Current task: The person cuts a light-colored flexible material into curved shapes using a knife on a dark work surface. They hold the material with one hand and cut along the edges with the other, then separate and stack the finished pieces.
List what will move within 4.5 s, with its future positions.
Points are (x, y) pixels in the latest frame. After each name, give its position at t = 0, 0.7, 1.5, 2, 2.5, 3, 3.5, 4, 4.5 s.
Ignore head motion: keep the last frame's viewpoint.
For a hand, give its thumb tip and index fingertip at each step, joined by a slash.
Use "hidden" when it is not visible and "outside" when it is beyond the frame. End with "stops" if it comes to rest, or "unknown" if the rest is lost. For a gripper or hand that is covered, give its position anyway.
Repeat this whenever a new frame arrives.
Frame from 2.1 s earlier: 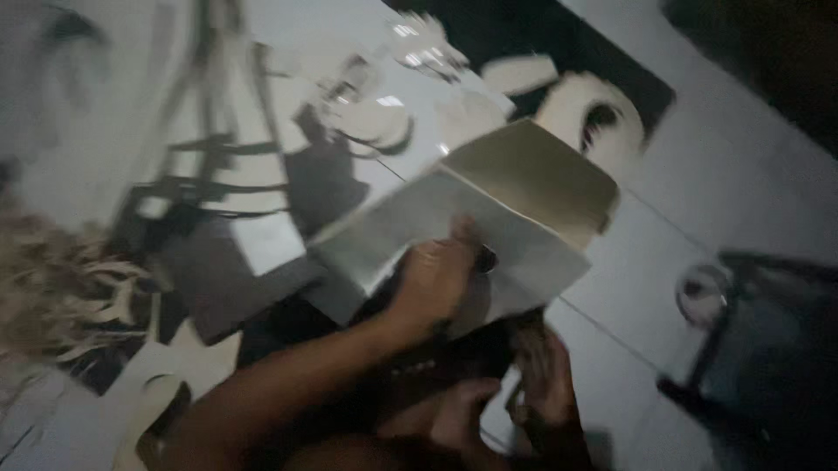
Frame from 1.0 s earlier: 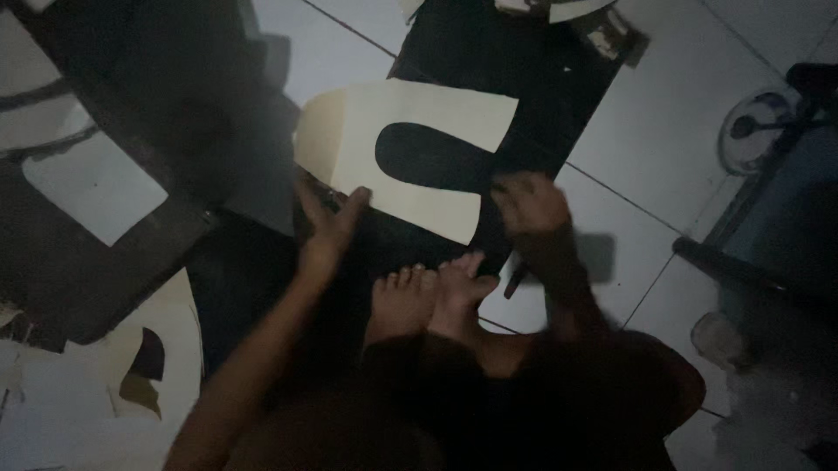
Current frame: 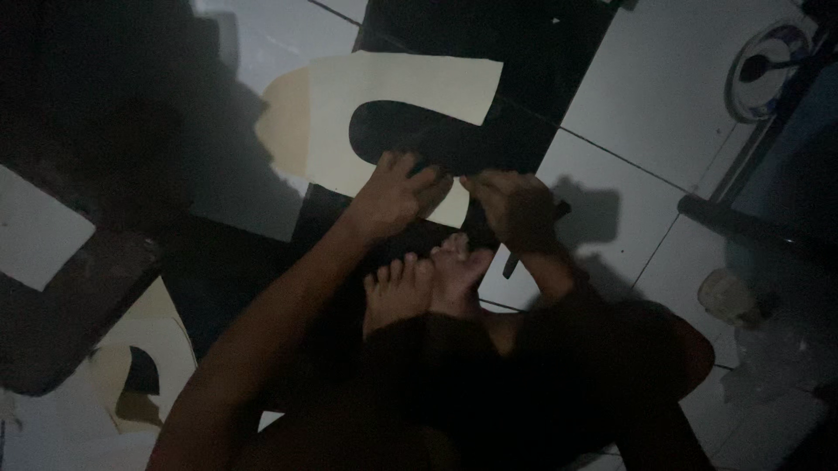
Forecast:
cream U-shaped flexible piece: (333, 123) (351, 138) (342, 141) (345, 141) (345, 137) (351, 139) stops
dark metal hand tool: (532, 242) (529, 234) (523, 177) (519, 168) (505, 163) (503, 159) (487, 164) (478, 162) (469, 171)
left hand: (432, 196)/(449, 177) (466, 166)/(474, 154) (468, 169)/(477, 150) (455, 171)/(466, 152) (454, 170)/(462, 156) (446, 171)/(448, 164) (447, 169)/(449, 162) (433, 174)/(434, 166) (431, 178)/(433, 168)
right hand: (474, 187)/(466, 178) (531, 195)/(532, 207) (507, 191)/(510, 175) (506, 171)/(505, 155) (491, 172)/(482, 139) (492, 168)/(482, 140) (479, 177)/(472, 143) (473, 174)/(460, 147) (465, 187)/(457, 155)

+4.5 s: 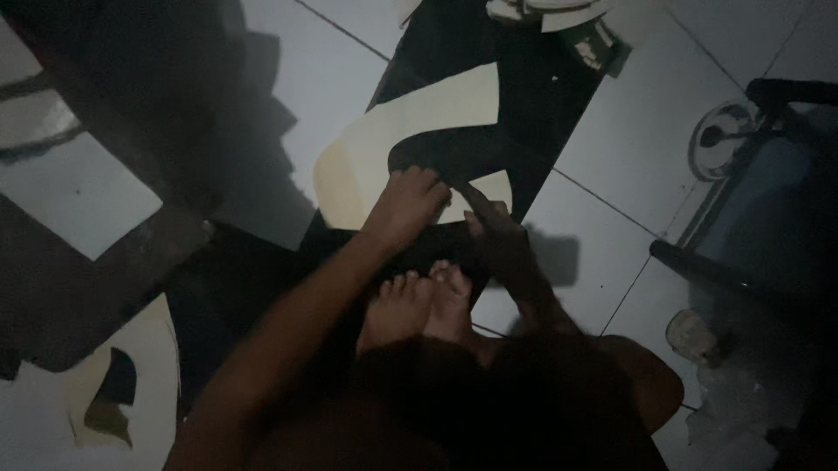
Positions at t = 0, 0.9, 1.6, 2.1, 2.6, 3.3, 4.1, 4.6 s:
cream U-shaped flexible piece: (371, 166) (362, 159) (396, 159) (398, 157) (398, 160) (401, 160) (412, 173) (427, 204)
dark metal hand tool: (481, 204) (473, 203) (520, 185) (510, 192) (500, 198) (490, 206) (498, 205) (504, 195)
left hand: (440, 208)/(442, 199) (426, 206)/(430, 202) (462, 192)/(463, 184) (452, 200)/(462, 186) (451, 200)/(453, 186) (449, 202)/(451, 190) (444, 204)/(441, 187) (466, 195)/(467, 190)
right hand: (471, 219)/(466, 189) (463, 218)/(456, 195) (501, 194)/(500, 184) (501, 201)/(492, 178) (485, 207)/(477, 183) (479, 215)/(476, 187) (483, 210)/(472, 189) (499, 207)/(503, 195)

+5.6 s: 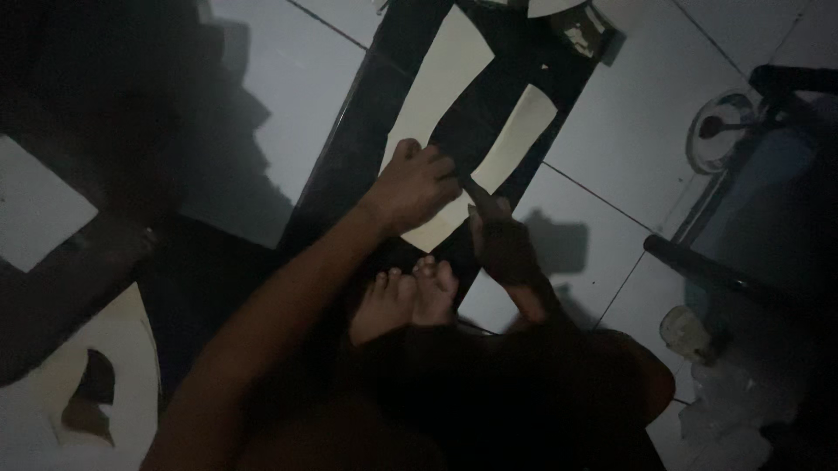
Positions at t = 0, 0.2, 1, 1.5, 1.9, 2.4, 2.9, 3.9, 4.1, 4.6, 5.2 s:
cream U-shaped flexible piece: (414, 207) (413, 207) (418, 209) (444, 215) (438, 206) (437, 206) (437, 208) (446, 200) (447, 200) (481, 163) (482, 164)
dark metal hand tool: (484, 200) (486, 200) (474, 205) (511, 195) (477, 199) (470, 189) (474, 194) (458, 212) (459, 213) (495, 187) (481, 198)
left hand: (445, 198)/(448, 193) (448, 199)/(448, 189) (441, 195)/(439, 185) (446, 206)/(431, 205) (429, 206)/(432, 193) (426, 206)/(431, 197) (415, 215)/(422, 199) (409, 216)/(413, 209) (415, 212)/(419, 198) (453, 194)/(447, 177) (439, 202)/(444, 191)
right hand: (474, 212)/(473, 185) (475, 208)/(474, 182) (465, 212)/(460, 188) (504, 207)/(498, 186) (466, 212)/(451, 180) (460, 211)/(454, 193) (464, 213)/(455, 184) (455, 229)/(445, 206) (455, 224)/(449, 199) (474, 190)/(476, 175) (476, 210)/(469, 181)

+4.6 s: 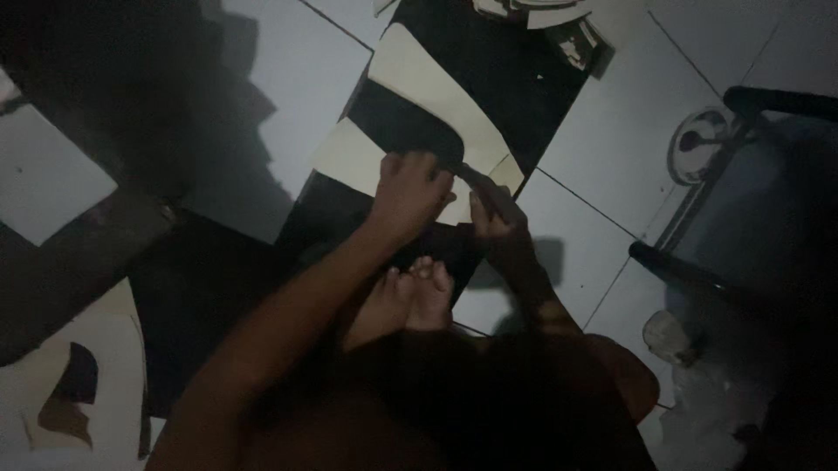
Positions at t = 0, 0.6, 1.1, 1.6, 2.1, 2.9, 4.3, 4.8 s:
cream U-shaped flexible piece: (479, 170) (480, 172) (481, 172) (482, 166) (478, 161) (478, 160) (472, 147) (476, 149)
dark metal hand tool: (492, 194) (478, 204) (477, 208) (483, 195) (480, 198) (474, 195) (455, 192) (465, 191)
left hand: (451, 199)/(446, 182) (436, 206)/(441, 196) (436, 200)/(439, 187) (435, 204)/(442, 196) (424, 200)/(429, 195) (421, 198)/(420, 188) (398, 189)/(400, 172) (404, 189)/(404, 170)
right hand: (472, 196)/(475, 181) (472, 216)/(467, 187) (467, 217)/(464, 183) (471, 208)/(463, 186) (466, 213)/(463, 191) (456, 211)/(451, 189) (434, 200)/(425, 185) (448, 204)/(442, 192)

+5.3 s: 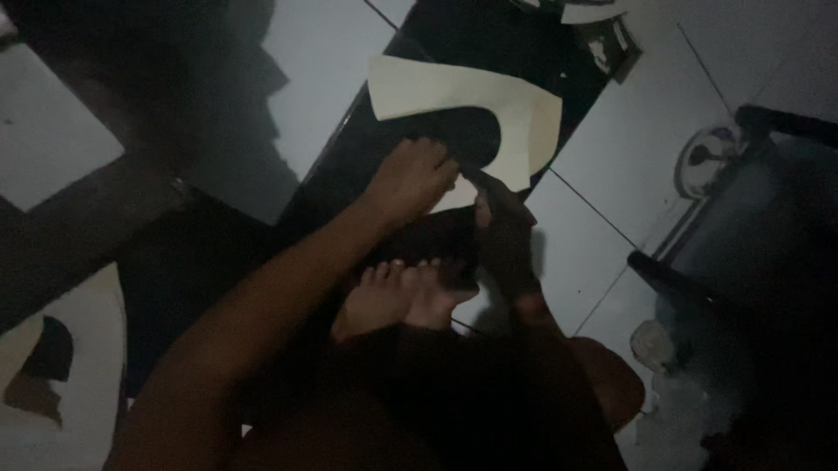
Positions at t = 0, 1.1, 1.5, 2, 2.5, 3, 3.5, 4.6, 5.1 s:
cream U-shaped flexible piece: (517, 136) (522, 135) (515, 129) (501, 129) (502, 126) (505, 121) (506, 122) (495, 115) (495, 114)
dark metal hand tool: (498, 194) (497, 193) (490, 200) (466, 189) (433, 197) (414, 194) (414, 194) (364, 195) (367, 196)
left hand: (448, 184)/(444, 178) (431, 188)/(430, 186) (428, 189)/(430, 185) (410, 188)/(406, 176) (404, 189)/(398, 175) (400, 184)/(395, 174) (389, 185)/(385, 172) (385, 190)/(370, 180) (382, 189)/(369, 167)
right hand: (485, 197)/(476, 175) (484, 202)/(478, 182) (465, 199)/(462, 183) (455, 194)/(457, 176) (441, 206)/(435, 183) (433, 199)/(427, 183) (428, 197)/(425, 180) (396, 199)/(389, 182) (391, 203)/(382, 180)

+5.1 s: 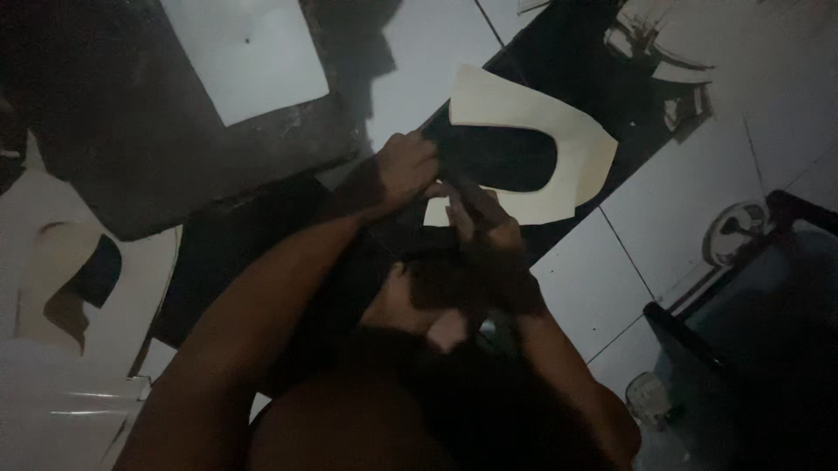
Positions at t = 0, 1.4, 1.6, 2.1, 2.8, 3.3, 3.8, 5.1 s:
cream U-shaped flexible piece: (572, 157) (612, 276) (602, 309) (577, 391) (556, 221) (512, 185) (484, 181) (505, 200)
dark metal hand tool: (477, 203) hidden hidden hidden (609, 328) stops
left hand: (440, 194)/(434, 170) (477, 326)/(483, 311) (511, 252)/(521, 222) (570, 444)/(539, 409) (537, 210)/(533, 202) (484, 197)/(472, 191) (471, 188)/(456, 148) (495, 216)/(496, 194)
right hand: (453, 211)/(453, 187) (625, 291)/(605, 267) (608, 351)/(619, 323) (585, 403)/(600, 376) (570, 225)/(575, 214) (532, 225)/(533, 216) (511, 221)/(518, 211) (541, 237)/(550, 227)

